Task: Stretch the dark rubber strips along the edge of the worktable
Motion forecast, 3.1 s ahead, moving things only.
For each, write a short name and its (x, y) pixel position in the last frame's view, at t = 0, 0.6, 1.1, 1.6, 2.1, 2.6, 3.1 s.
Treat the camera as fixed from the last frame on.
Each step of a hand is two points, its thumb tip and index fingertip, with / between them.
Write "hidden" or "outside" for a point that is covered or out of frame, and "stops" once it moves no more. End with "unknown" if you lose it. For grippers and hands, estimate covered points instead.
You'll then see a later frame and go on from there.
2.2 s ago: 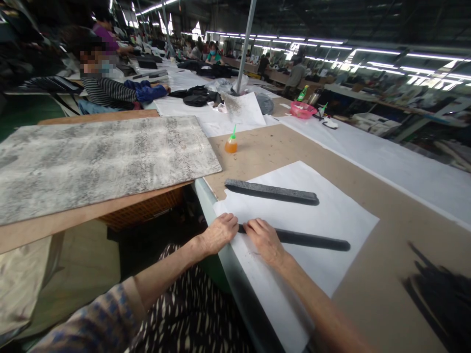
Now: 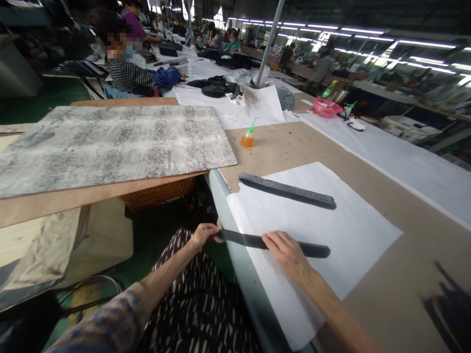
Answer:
dark rubber strip: (273, 243) (246, 243) (244, 245) (248, 244) (224, 247) (241, 245) (234, 244)
left hand: (221, 229)/(218, 235) (218, 234)/(212, 239) (237, 235)/(235, 243) (240, 237)/(236, 244) (221, 239)/(223, 240) (244, 242)/(242, 246) (233, 241)/(230, 247)
right hand: (274, 243)/(262, 238) (257, 244)/(248, 240) (255, 244)/(249, 242) (286, 248)/(274, 244) (256, 245)/(250, 243) (263, 246)/(256, 244) (257, 247)/(250, 245)

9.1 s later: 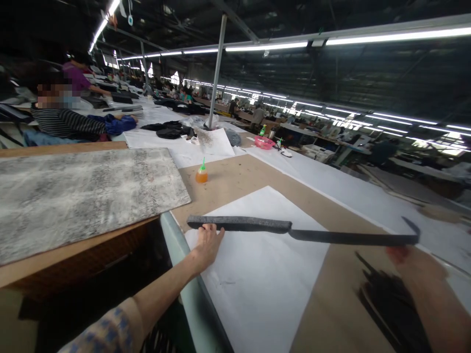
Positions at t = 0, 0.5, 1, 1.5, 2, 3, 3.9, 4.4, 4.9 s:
dark rubber strip: (281, 228) (344, 237) (253, 265) (256, 265) (257, 269) (258, 270) (262, 280) (247, 278) (242, 278)
left hand: (211, 247)/(222, 229) (210, 237)/(215, 232) (213, 244)/(215, 257) (203, 266)/(215, 248) (200, 260)/(208, 262) (200, 275)/(203, 274) (183, 271)/(197, 264) (191, 272)/(189, 282) (186, 276)/(184, 284)

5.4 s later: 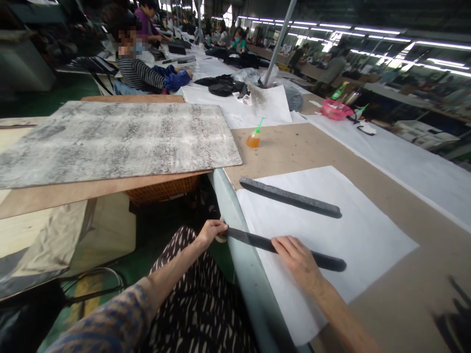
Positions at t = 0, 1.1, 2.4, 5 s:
dark rubber strip: (282, 248) (243, 240) (239, 240) (288, 271)
left hand: (229, 227)/(227, 231) (221, 227)/(217, 233) (235, 235)/(233, 239) (255, 257)/(250, 263)
right hand: (285, 249)/(271, 241) (259, 239)/(252, 236) (268, 246)/(259, 241) unknown

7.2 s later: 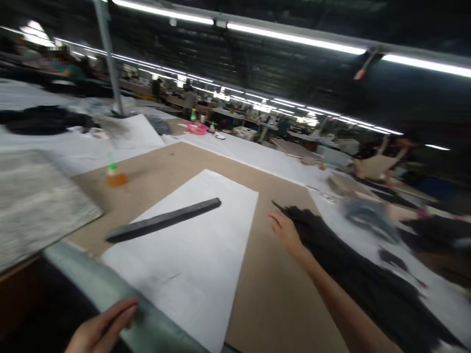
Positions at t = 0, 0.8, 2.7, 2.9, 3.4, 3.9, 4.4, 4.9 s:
dark rubber strip: hidden (170, 218) hidden (228, 212) (197, 245) stops
right hand: (273, 220)/(268, 218) (140, 230)/(139, 236) unknown

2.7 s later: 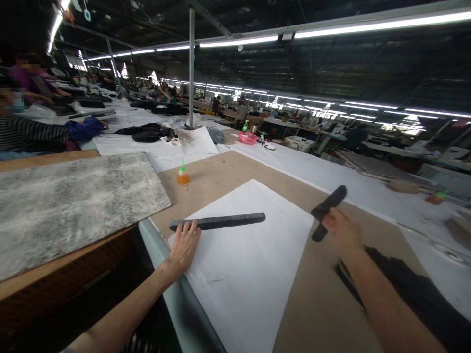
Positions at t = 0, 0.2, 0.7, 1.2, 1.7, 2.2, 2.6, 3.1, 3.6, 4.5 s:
dark rubber strip: hidden (276, 231) (239, 257) (239, 257) (238, 257) (240, 255) (239, 256) (241, 264) (227, 272) (222, 278)
left hand: (191, 237)/(199, 231) (196, 239)/(205, 235) (194, 263)/(198, 249) (185, 265)/(197, 247) (184, 261)/(190, 264) (184, 275)/(187, 272) (179, 278)/(189, 269) (159, 273)/(174, 269) (170, 277)/(170, 288) (162, 284)/(162, 293)

